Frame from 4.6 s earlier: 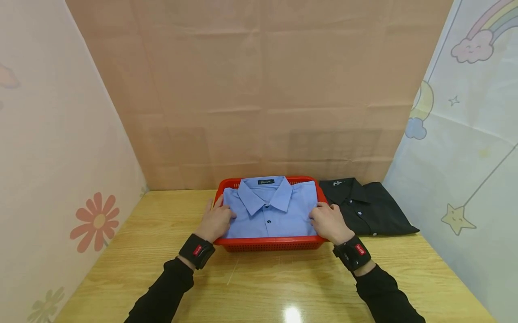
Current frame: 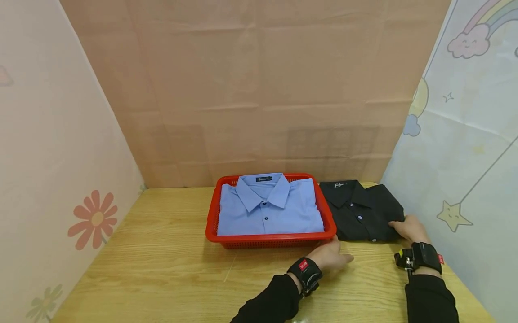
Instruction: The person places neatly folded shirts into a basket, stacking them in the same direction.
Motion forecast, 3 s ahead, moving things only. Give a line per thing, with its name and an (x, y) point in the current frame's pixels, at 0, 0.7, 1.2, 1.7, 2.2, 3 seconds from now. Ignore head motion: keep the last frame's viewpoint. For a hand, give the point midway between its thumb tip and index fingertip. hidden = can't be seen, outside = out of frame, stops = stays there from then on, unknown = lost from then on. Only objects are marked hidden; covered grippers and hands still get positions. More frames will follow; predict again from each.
black folded shirt: (362, 213) (363, 219) (365, 223) (366, 225) (373, 220) (375, 201)
left hand: (350, 245) (353, 247) (349, 237) (347, 239) (357, 234) (365, 216)

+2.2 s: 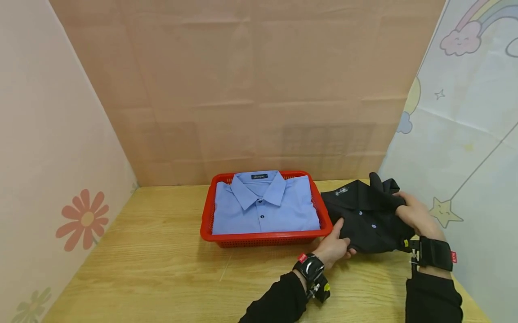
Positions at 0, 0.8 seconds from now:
black folded shirt: (368, 217) (370, 198)
left hand: (353, 231) (361, 213)

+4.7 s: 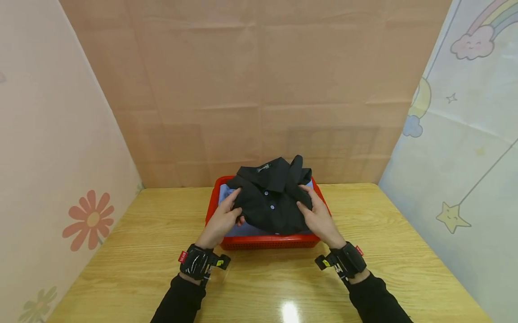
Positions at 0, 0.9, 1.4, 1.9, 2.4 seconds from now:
left hand: (244, 198) (239, 201) (236, 205) (238, 201) (240, 209)
right hand: (302, 195) (297, 199) (309, 200) (314, 200) (307, 203)

